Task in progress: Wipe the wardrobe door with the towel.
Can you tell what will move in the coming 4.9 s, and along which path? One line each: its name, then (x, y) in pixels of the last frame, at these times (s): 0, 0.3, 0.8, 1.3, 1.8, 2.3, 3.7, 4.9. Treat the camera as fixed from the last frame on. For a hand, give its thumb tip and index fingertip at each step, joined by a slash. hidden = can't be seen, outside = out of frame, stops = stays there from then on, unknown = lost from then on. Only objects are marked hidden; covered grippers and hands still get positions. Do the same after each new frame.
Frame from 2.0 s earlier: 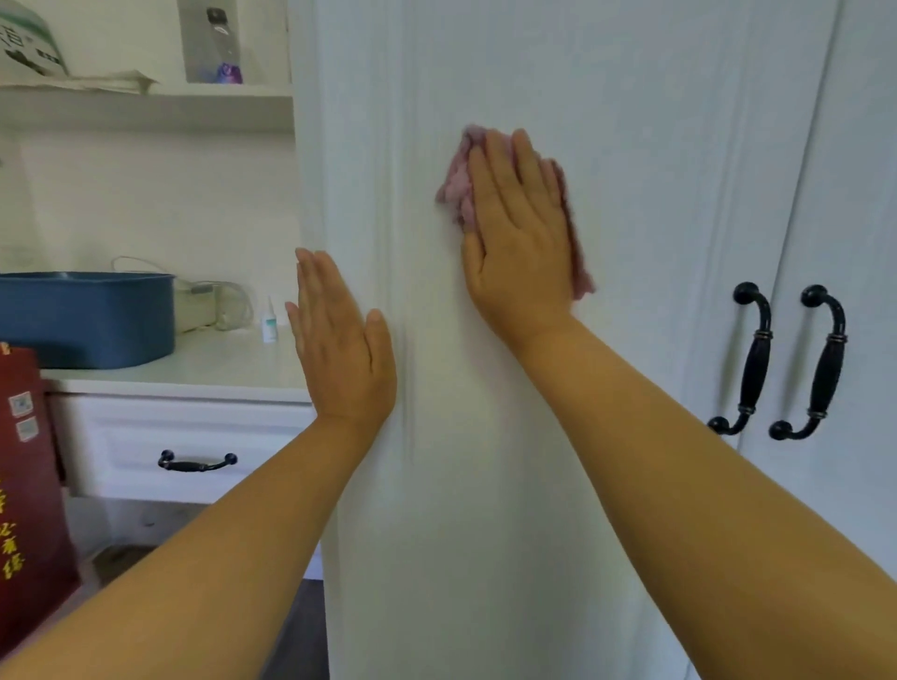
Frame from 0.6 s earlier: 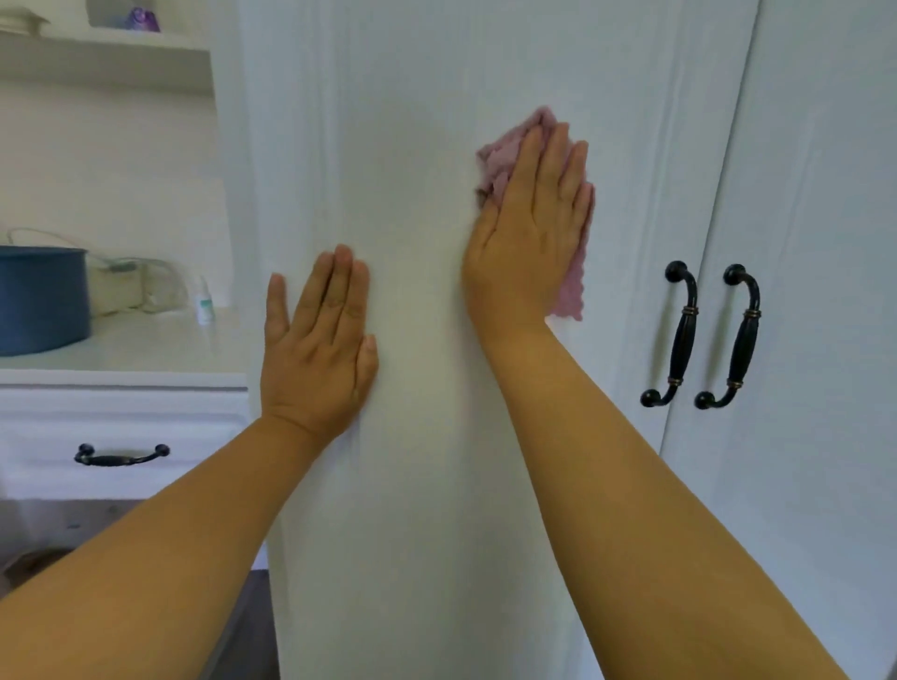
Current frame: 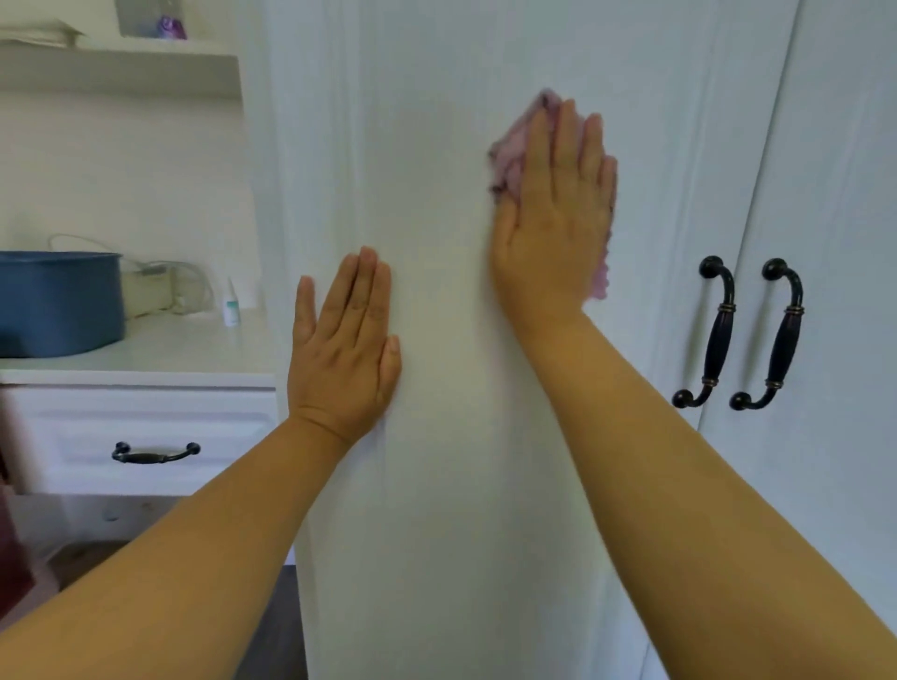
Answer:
pink and grey towel: (544, 182) (483, 347) (463, 217) (592, 292) (562, 422) (428, 440) (404, 642) (415, 663)
left hand: (387, 327)/(371, 259) (377, 325)/(361, 259) (378, 326)/(364, 258) (378, 324)/(360, 257) (394, 422)/(389, 367) (402, 419)/(385, 369) (338, 607)/(340, 547) (350, 649)/(349, 589)
right hand: (520, 184)/(549, 114) (466, 358)/(454, 308) (450, 234)/(466, 175) (563, 315)/(609, 274) (562, 444)/(580, 396) (412, 457)/(413, 411) (397, 661)/(376, 622) outside/(401, 648)

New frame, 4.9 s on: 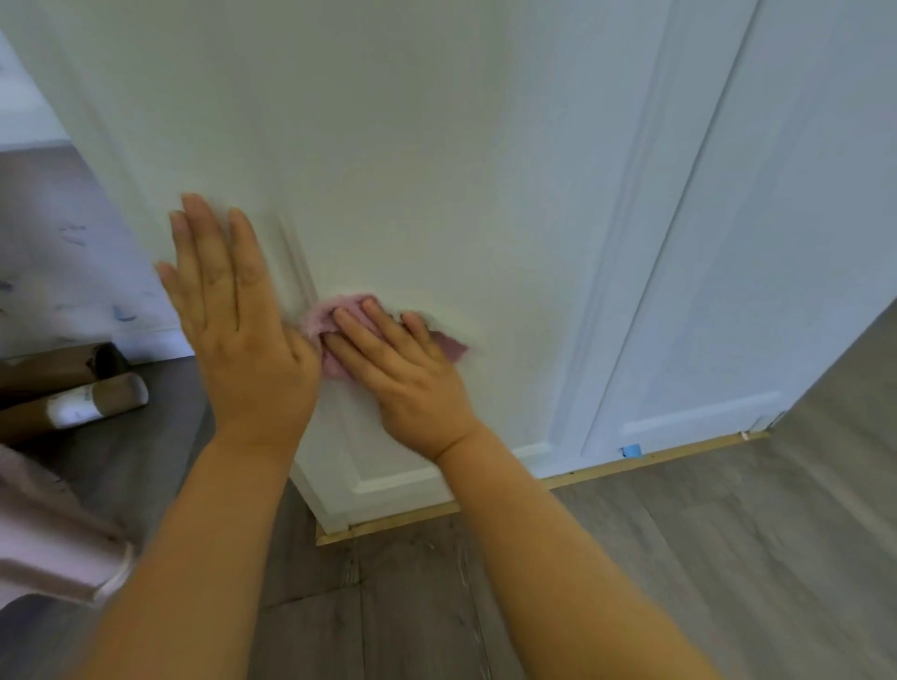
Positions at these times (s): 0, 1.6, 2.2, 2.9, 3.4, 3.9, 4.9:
pink and grey towel: (367, 336) (562, 423) (500, 469) (407, 495) (345, 512) (330, 464) (377, 326)
left hand: (262, 317)/(220, 215) (360, 349)/(319, 269) (339, 361)/(323, 283) (301, 492)/(300, 457) (291, 499)/(299, 458) (288, 486)/(297, 465) (311, 404)/(325, 369)
right hand: (387, 359)/(344, 320) (553, 436)/(555, 425) (506, 435)/(501, 443) unknown

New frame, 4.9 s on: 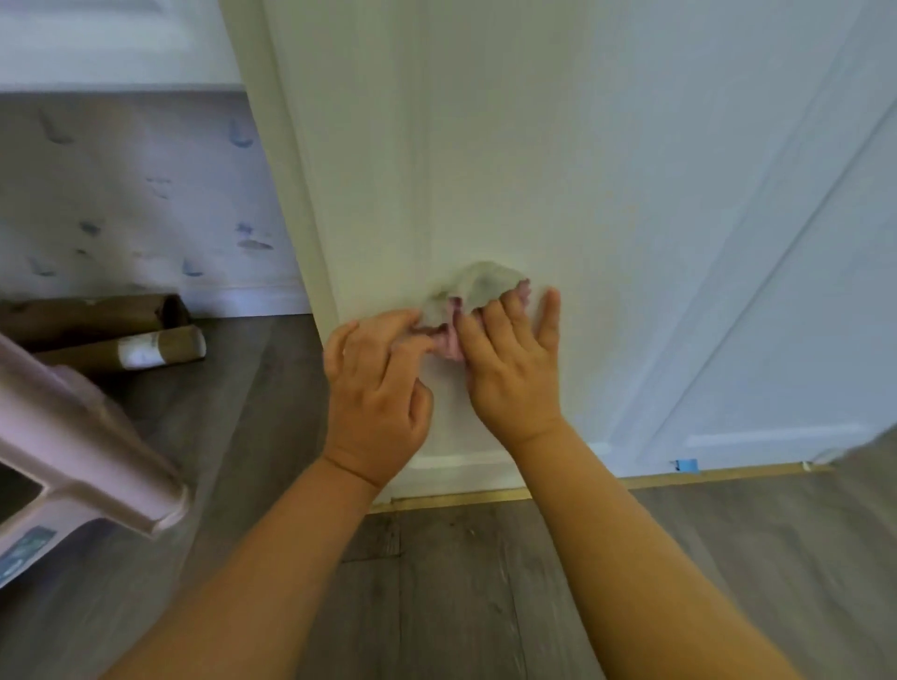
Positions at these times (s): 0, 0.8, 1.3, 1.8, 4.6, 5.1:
pink and grey towel: (474, 301) (610, 344) (537, 355) (643, 350) (556, 489) (381, 499)
left hand: (406, 371)/(425, 338) (422, 392)/(438, 314) (428, 388)/(445, 315) (425, 388)/(441, 314) (406, 388)/(436, 323) (357, 430)/(380, 369)
right hand: (475, 327)/(465, 298) (599, 371)/(588, 350) (521, 370)/(510, 355) (612, 368)/(610, 377) (590, 463)/(580, 452) (382, 497)/(380, 475)

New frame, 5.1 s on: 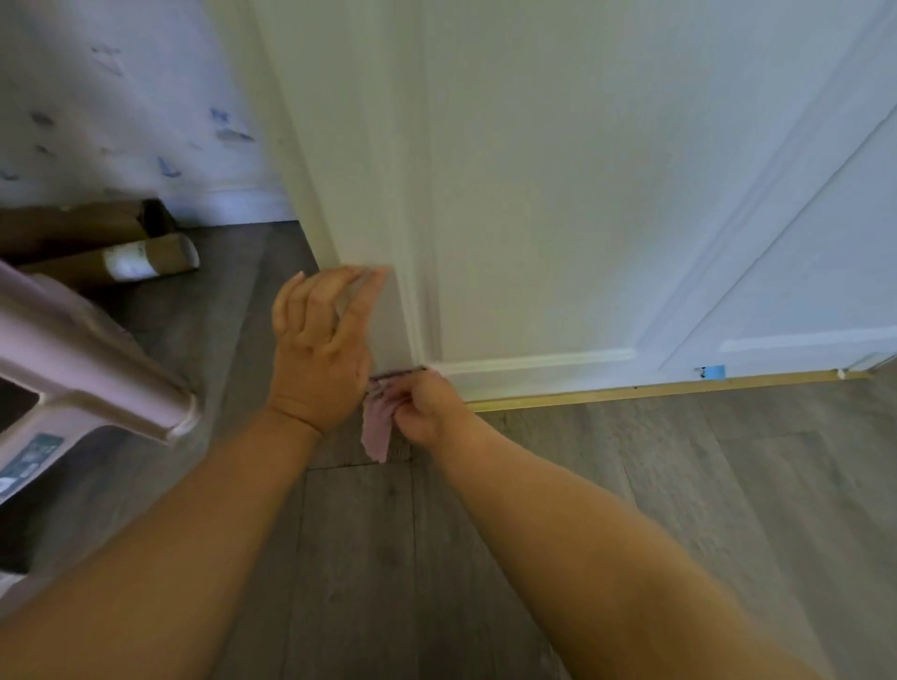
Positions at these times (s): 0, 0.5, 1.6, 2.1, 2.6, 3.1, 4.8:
pink and grey towel: (384, 407) (422, 393) (451, 345) (588, 357) (570, 357) (590, 365) (601, 349)
left hand: (349, 332)/(370, 261) (324, 360)/(345, 283) (376, 356)/(393, 349) (421, 368)/(432, 368) (426, 382)/(431, 386) (420, 391)/(432, 367) (394, 382)/(406, 361)
right hand: (385, 405)/(381, 382) (428, 363)/(445, 349) (438, 359)/(421, 352) (607, 327)/(608, 327) (586, 353)/(589, 336) (598, 368)/(621, 354) (571, 330)/(600, 329)

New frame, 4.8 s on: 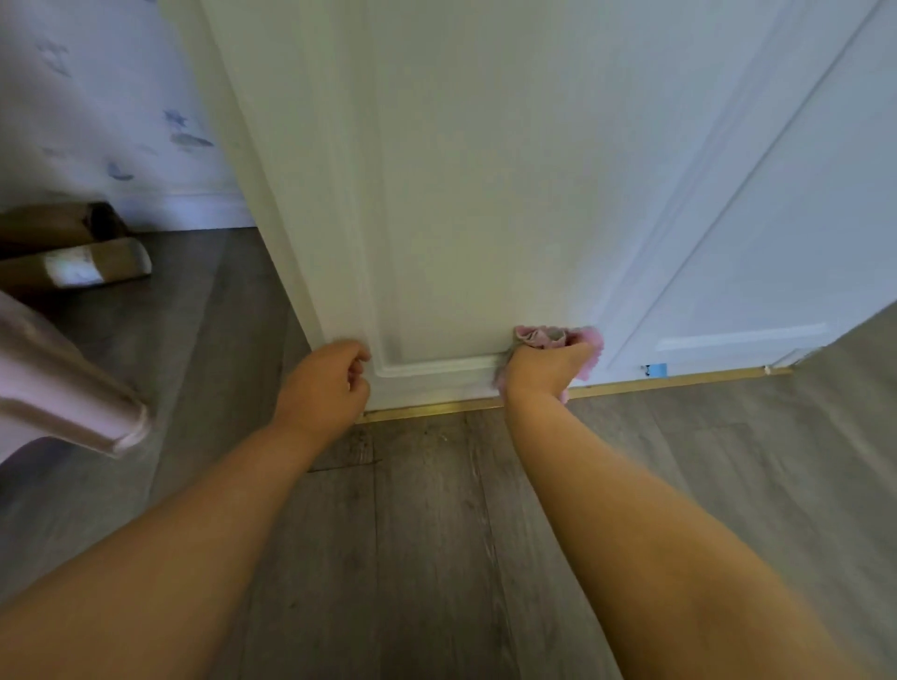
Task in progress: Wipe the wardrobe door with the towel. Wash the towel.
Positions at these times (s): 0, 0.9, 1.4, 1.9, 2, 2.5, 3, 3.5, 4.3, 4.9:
pink and grey towel: (552, 348) (756, 145) (476, 178) (483, 91) (441, 190) (509, 357) (597, 292) (540, 382) hidden hidden
left hand: (356, 382)/(368, 361) (361, 306)/(377, 299) (360, 288)/(366, 297) (338, 285)/(350, 298) (343, 296)/(352, 308) (441, 359)/(441, 374) (460, 355)/(460, 370) (459, 372)/(464, 385) unknown
right hand: (525, 330)/(551, 328) (673, 143)/(746, 70) (410, 230)/(404, 147) (428, 124)/(452, 38) (395, 225)/(399, 159) (504, 390)/(481, 362) (614, 305)/(601, 262) (558, 375)/(544, 360) unknown

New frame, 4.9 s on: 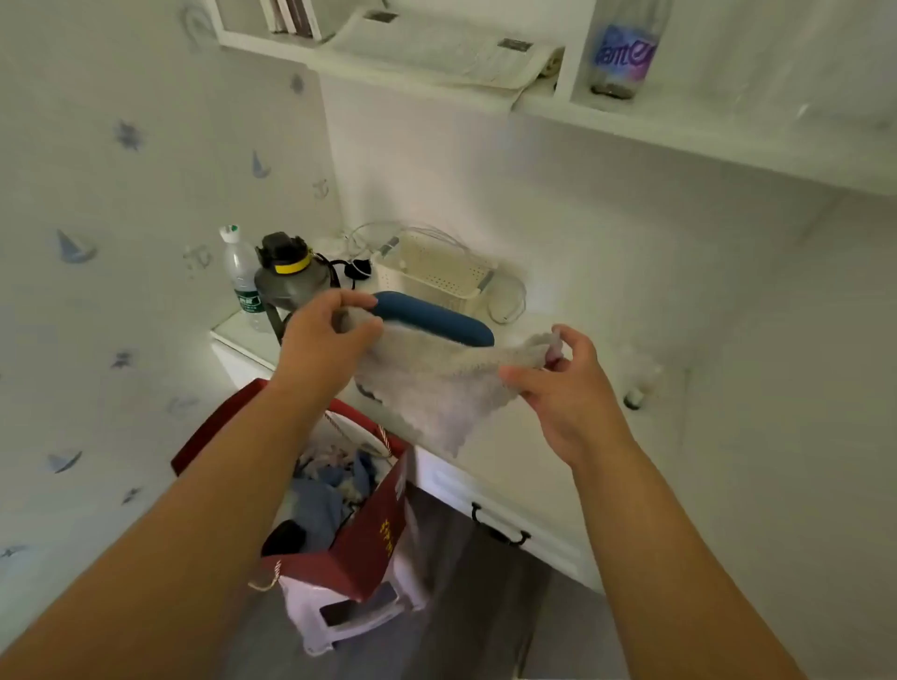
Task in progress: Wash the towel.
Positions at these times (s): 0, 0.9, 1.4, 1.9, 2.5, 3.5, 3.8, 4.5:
pink and grey towel: (446, 376) (420, 364) (404, 327) (406, 337) (417, 359) (406, 340) (418, 352) (424, 323)
left hand: (375, 319)/(376, 301) (410, 362)/(408, 344) (410, 306)/(413, 326) (416, 329)/(418, 331) (402, 344)/(392, 347) (436, 334)/(433, 326) (415, 331)/(401, 343) (430, 354)/(436, 330)
right hand: (499, 369)/(546, 328) (422, 355)/(434, 349) (403, 297)/(399, 305) (409, 314)/(417, 322) (430, 342)/(435, 347) (410, 302)/(413, 317) (436, 327)/(444, 335) (427, 304)/(420, 300)

